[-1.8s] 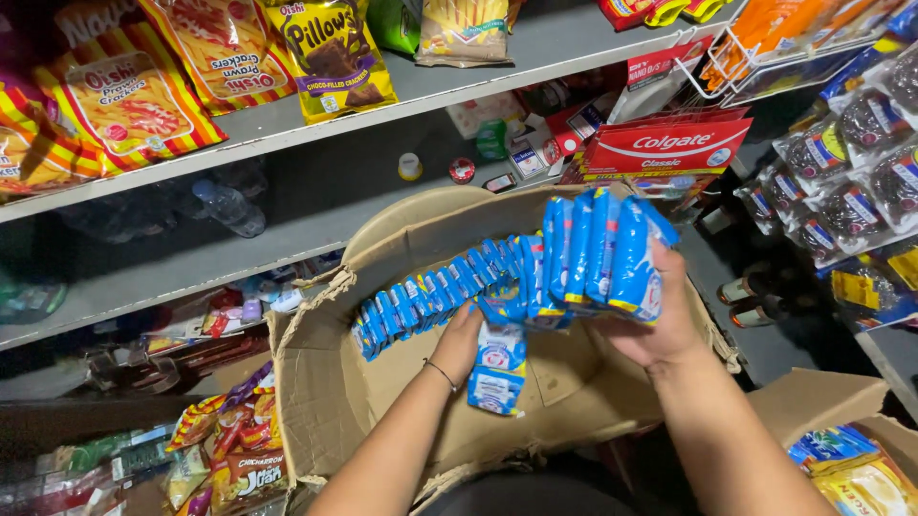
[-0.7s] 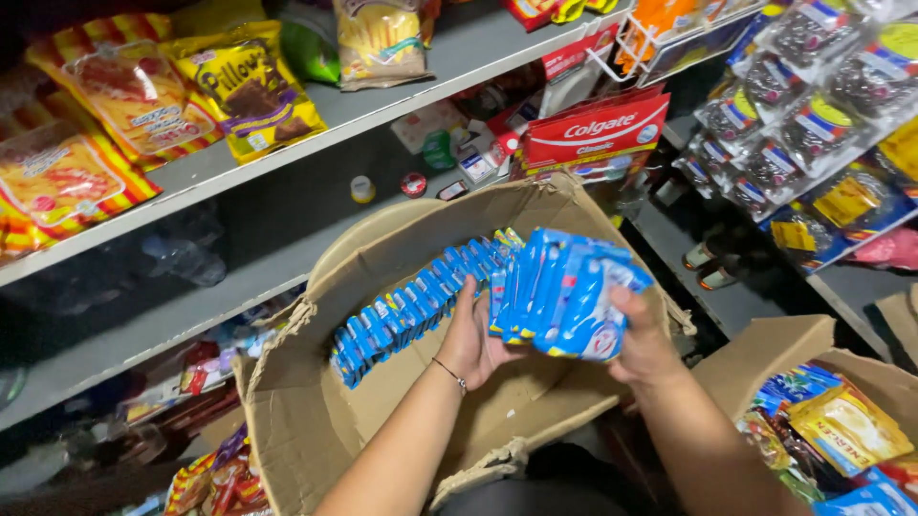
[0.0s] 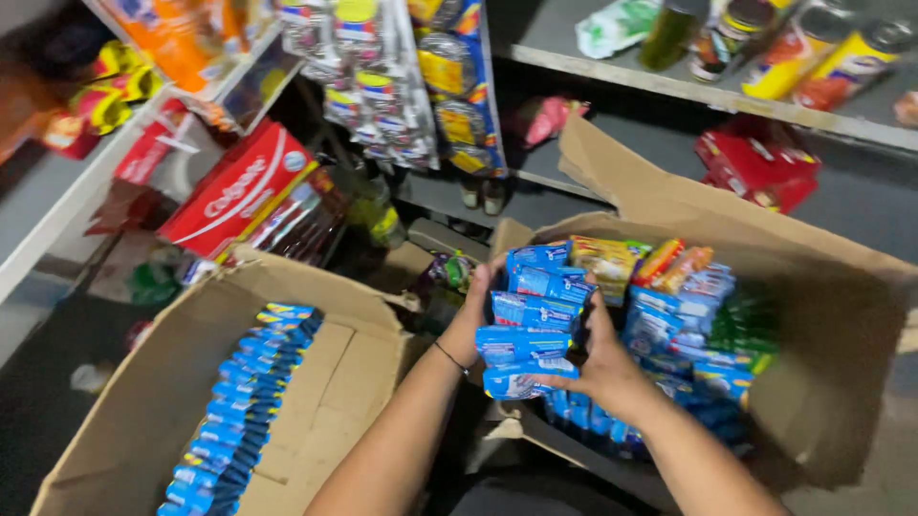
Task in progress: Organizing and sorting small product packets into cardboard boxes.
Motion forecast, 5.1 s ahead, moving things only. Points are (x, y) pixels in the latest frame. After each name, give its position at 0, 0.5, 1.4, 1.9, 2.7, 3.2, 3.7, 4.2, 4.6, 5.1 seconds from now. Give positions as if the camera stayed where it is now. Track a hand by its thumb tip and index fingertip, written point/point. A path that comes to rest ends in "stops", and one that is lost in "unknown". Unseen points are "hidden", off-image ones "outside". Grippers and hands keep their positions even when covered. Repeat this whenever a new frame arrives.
bunch of blue milk sachets: (534, 322) (717, 301) (694, 285) stops
bunch of blue milk sachets: (208, 466) (208, 466) (208, 466) (208, 466) (208, 466) (219, 487) (249, 480) (220, 428) (244, 485) (231, 423)
left hand: (479, 265)/(517, 250) (676, 249)/(682, 265) (596, 264)/(603, 255) (350, 358)/(355, 337) outside outside outside/(209, 479) (269, 509)/(270, 483) outside/(191, 495) (279, 504)/(288, 479)
right hand: (535, 380)/(600, 272) (723, 343)/(797, 287) (654, 265)/(680, 228) (359, 360)/(340, 346) outside/(306, 505) (230, 481)/(222, 478) (231, 470)/(236, 445) (158, 443)/(160, 437) (213, 480)/(220, 457) (174, 441)/(185, 409)

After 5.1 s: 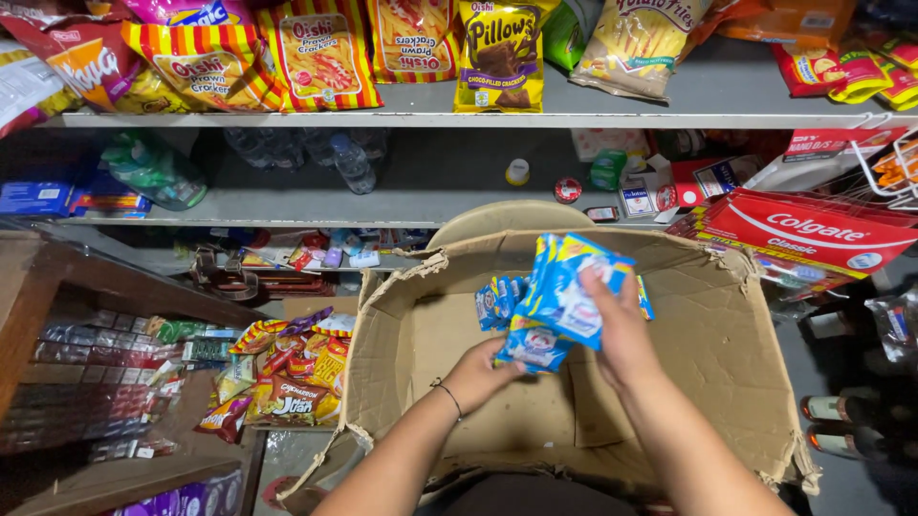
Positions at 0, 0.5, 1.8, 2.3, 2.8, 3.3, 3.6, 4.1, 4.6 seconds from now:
bunch of blue milk sachets: (574, 291) (564, 315) (623, 335) (807, 436) outside outside outside outside outside
left hand: (523, 364)/(531, 354) (513, 323)/(528, 303) (519, 293)/(557, 318) (707, 410)/(727, 338) outside outside outside (842, 459)/(875, 432) (544, 314)/(553, 307)
right hand: (590, 276)/(596, 259) (597, 291)/(571, 282) (640, 322)/(633, 296) (725, 442)/(799, 396) outside outside outside (837, 451)/(882, 430) (596, 392)/(594, 372)

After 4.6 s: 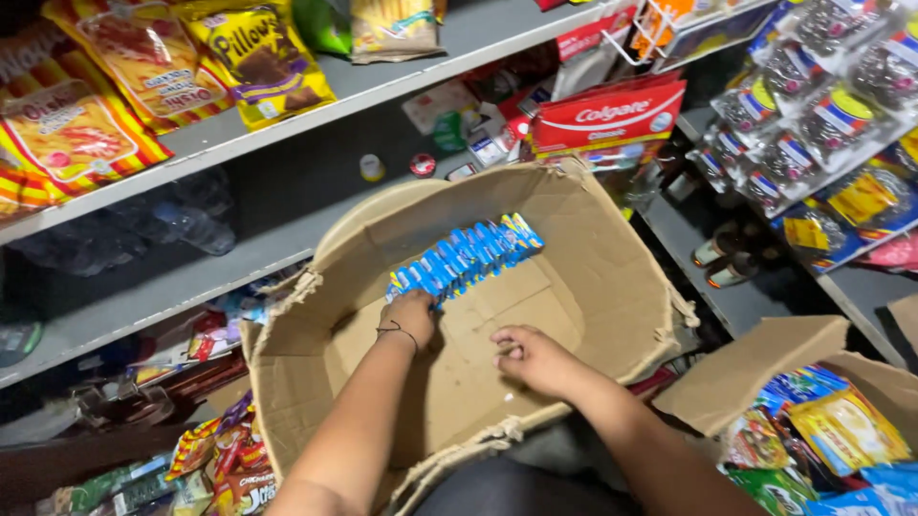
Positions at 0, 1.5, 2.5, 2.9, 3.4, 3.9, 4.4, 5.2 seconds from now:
bunch of blue milk sachets: (423, 280) (465, 300) (509, 275) (489, 318) (507, 306) (733, 345) (871, 514) outside
left hand: (429, 309)/(437, 298) (426, 299)/(450, 297) (448, 307)/(481, 314) (444, 305)/(463, 298) (437, 271)/(498, 261) (698, 323)/(696, 276) outside/(862, 450) (821, 475)/(830, 430)
right hand: (497, 363)/(491, 344) (495, 297)/(490, 304) (529, 275)/(513, 265) (486, 324)/(488, 291) (501, 350)/(541, 272) (674, 382)/(708, 333) (783, 514)/(831, 500) (851, 473)/(887, 463)

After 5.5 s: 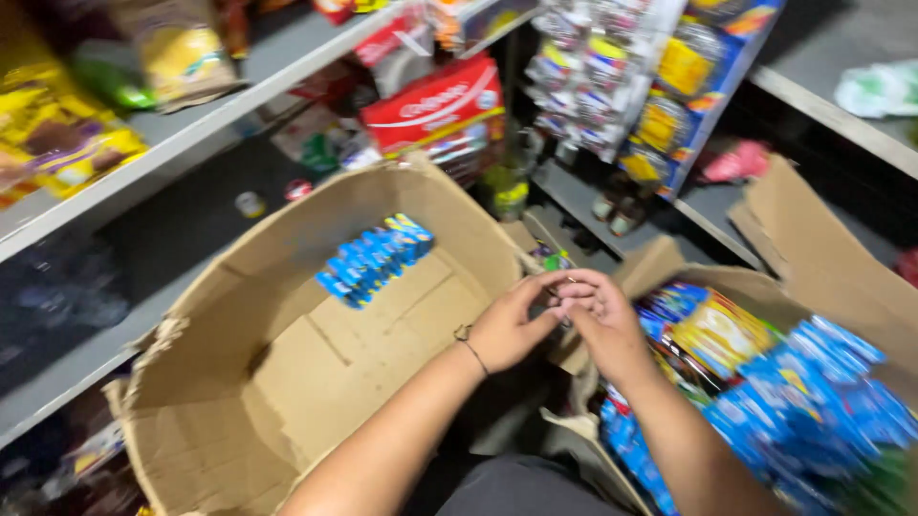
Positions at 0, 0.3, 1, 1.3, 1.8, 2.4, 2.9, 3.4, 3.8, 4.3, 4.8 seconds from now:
bunch of blue milk sachets: (364, 267) (364, 267) (387, 330) (387, 302) (399, 297) (413, 252) (394, 317) (415, 279) (412, 316) (432, 262) (416, 321)
left hand: (560, 317)/(563, 275) (392, 314)/(404, 300) (371, 336)/(388, 331) (356, 330)/(357, 300) (346, 290)/(384, 282) (385, 327)/(397, 323) (324, 296)/(372, 276) (364, 302)/(382, 298) (357, 295)/(412, 287) (411, 343)/(415, 333) (354, 302)/(404, 288)
right hand: (566, 303)/(563, 276) (450, 334)/(444, 323) (395, 350)/(389, 308) (389, 294)/(383, 288) (403, 277)/(406, 270) (392, 246)/(386, 234) (383, 327)/(378, 293) (413, 260)/(420, 225) (414, 314)/(402, 289) (462, 232)/(421, 226) (431, 312)/(423, 269)

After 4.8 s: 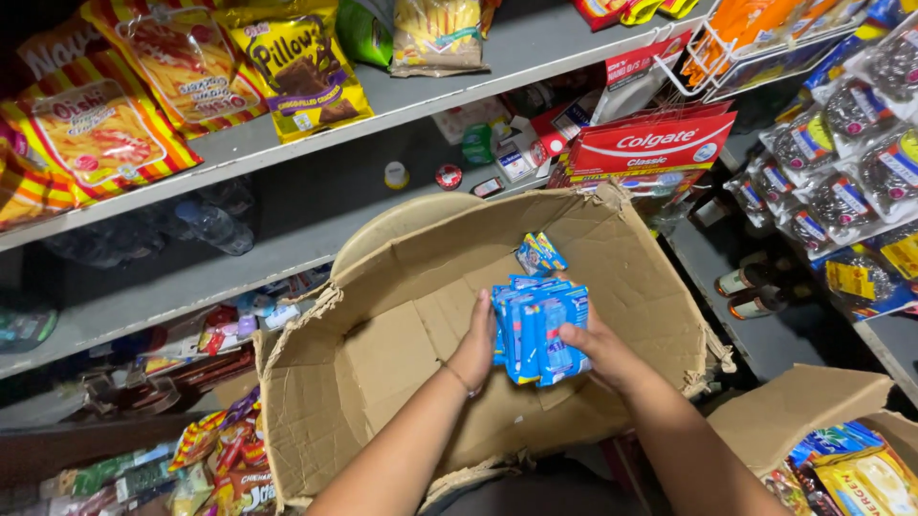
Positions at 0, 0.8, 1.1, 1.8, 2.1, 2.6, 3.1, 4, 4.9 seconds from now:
bunch of blue milk sachets: (541, 330) (567, 288) (560, 326) (827, 418) (870, 489) (854, 488) (854, 496) stops
small stack of blue milk sachets: (541, 255) (541, 255) (541, 255) (541, 255) (541, 255) (541, 255) (541, 255) (541, 255) (521, 309)
left hand: (481, 289)/(523, 290) (481, 319)/(526, 350) (493, 268)/(525, 265) (814, 320)/(832, 357) (863, 430)/(892, 439) (813, 454)/(788, 422) (826, 383)/(833, 379) (523, 326)/(528, 316) (524, 324)/(523, 305)
right hand: (566, 327)/(554, 278) (647, 270)/(573, 253) (602, 328)/(600, 268) (746, 464)/outside (781, 504)/outside (798, 512)/(868, 500) (797, 402)/(846, 378) (550, 290)/(549, 269) (541, 315)/(556, 270)

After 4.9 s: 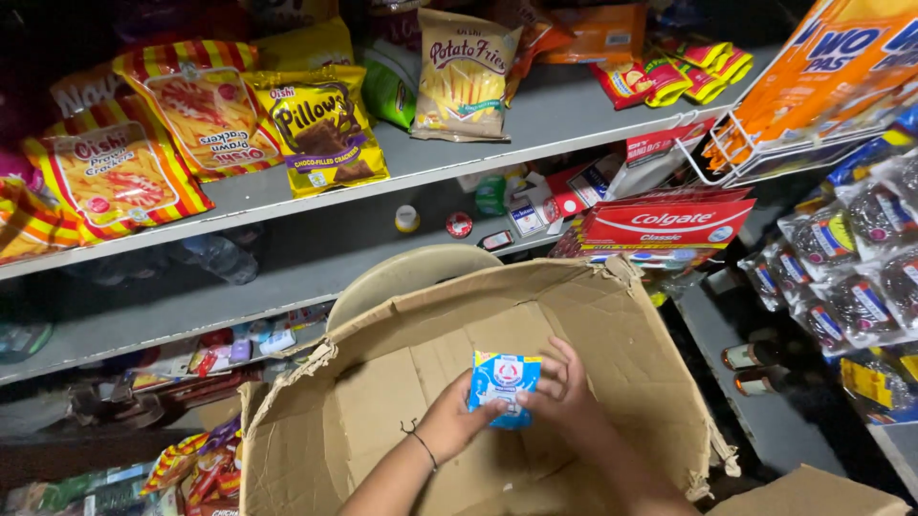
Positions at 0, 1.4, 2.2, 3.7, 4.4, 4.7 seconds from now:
small stack of blue milk sachets: (505, 387) (626, 456) outside hidden hidden hidden
left hand: (506, 406)/(508, 381) (606, 459)/(609, 395) outside (400, 385)/(398, 360) (334, 308)/(334, 295) (334, 314)/(334, 300)
right hand: (526, 394)/(548, 344) (614, 466)/(641, 428) outside (601, 408)/(606, 392) (493, 271)/(497, 249) (494, 272)/(497, 254)

